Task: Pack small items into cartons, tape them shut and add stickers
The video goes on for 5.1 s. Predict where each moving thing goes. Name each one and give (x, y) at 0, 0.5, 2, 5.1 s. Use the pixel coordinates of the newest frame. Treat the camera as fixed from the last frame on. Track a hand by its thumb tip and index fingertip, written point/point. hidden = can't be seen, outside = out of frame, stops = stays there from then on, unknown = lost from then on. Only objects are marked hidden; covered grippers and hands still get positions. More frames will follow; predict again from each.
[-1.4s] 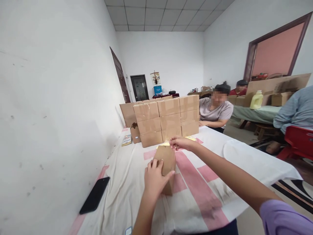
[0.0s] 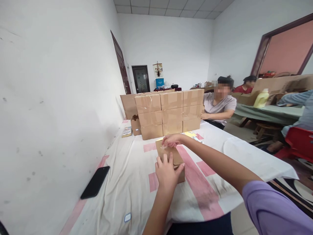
small brown carton: (170, 159) (170, 159) (170, 159) (170, 167)
left hand: (182, 163)/(171, 153) (182, 163)/(172, 153) (182, 164)/(172, 153) (166, 155)/(165, 153)
right hand: (165, 149)/(163, 146) (163, 149)/(166, 145) (162, 150)/(167, 147) (177, 148)/(174, 144)

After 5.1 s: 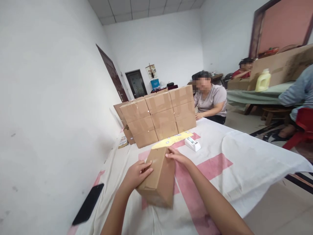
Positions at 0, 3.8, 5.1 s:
small brown carton: (158, 178) (152, 165) (154, 169)
right hand: (165, 155)/(163, 150) (152, 196)/(149, 191) (152, 158)/(149, 160)

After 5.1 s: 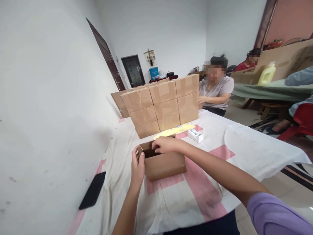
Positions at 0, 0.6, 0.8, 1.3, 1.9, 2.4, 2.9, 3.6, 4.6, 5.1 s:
left hand: (141, 153)/(139, 146) (145, 159)/(145, 149) (146, 158)/(139, 147) (152, 161)/(157, 154) (169, 164)/(166, 151) (169, 165)/(166, 151) (168, 165)/(166, 152) (167, 164)/(164, 152) stops
right hand: (159, 149)/(156, 151) (178, 149)/(176, 139) (178, 151)/(178, 136) (177, 152)/(172, 148) (197, 128)/(198, 131) (194, 129)/(196, 130) (196, 130)/(198, 131) (200, 133)/(200, 135) (199, 133)/(199, 134) (199, 133)/(198, 133)

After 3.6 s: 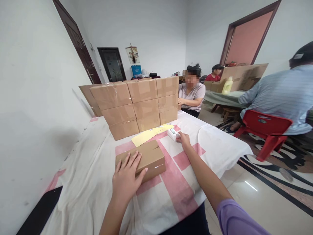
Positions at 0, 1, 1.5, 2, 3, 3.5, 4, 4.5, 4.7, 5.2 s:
small brown carton: (142, 163) (142, 162) (142, 163) (142, 164) (138, 177) (138, 179) (142, 174) stops
piece of clear tape: hidden hidden hidden hidden (151, 150) (146, 159) (141, 161) (142, 161) (142, 162) (140, 166)
left hand: (143, 167)/(141, 154) (144, 167)/(140, 154) (144, 165)/(140, 154) (144, 166)/(141, 154) (153, 180)/(143, 166) (152, 206)/(141, 175) (163, 193)/(147, 170) (163, 193)/(147, 171) stops

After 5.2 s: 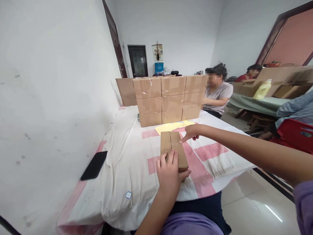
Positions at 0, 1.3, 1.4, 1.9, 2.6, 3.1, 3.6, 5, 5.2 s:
small brown carton: (173, 153) (165, 145) (165, 147) (167, 141) stops
left hand: (189, 171)/(177, 152) (163, 164)/(164, 149) (160, 155)/(163, 148) (161, 146)/(163, 146) (161, 142)/(164, 143) (162, 143)/(164, 143) (162, 143)/(165, 143) (162, 141)/(165, 141) (163, 146)/(165, 143)

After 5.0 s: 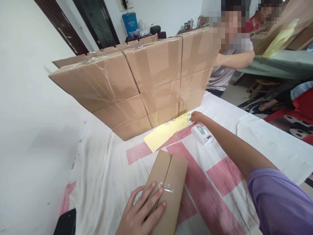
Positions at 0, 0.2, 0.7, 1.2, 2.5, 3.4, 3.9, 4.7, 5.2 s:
small brown carton: (165, 192) (165, 191) (166, 189) (167, 189) (178, 195) (178, 200) (177, 201) (170, 201) (167, 202)
piece of clear tape: (166, 188) (166, 188) (166, 188) (166, 188) hidden hidden (161, 182) (161, 193) (162, 201)
blue-edged white sticker: (189, 120) (189, 119) (189, 120) (189, 120) (204, 131) (190, 168) (173, 160) hidden hidden
left hand: (159, 219)/(164, 204) (161, 227)/(164, 204) (162, 214)/(164, 202) (170, 212)/(168, 205) (184, 163)/(171, 143) (160, 191)/(162, 189) (172, 200)/(176, 199) (165, 209)/(151, 183) (159, 210)/(158, 198)
right hand: (191, 121)/(192, 120) (191, 120)/(193, 118) (191, 121)/(193, 119) (190, 121)/(193, 119) (205, 130)/(208, 134) (193, 169)/(194, 174) (176, 162)/(180, 169) (166, 168)/(166, 174) (167, 167)/(161, 167)

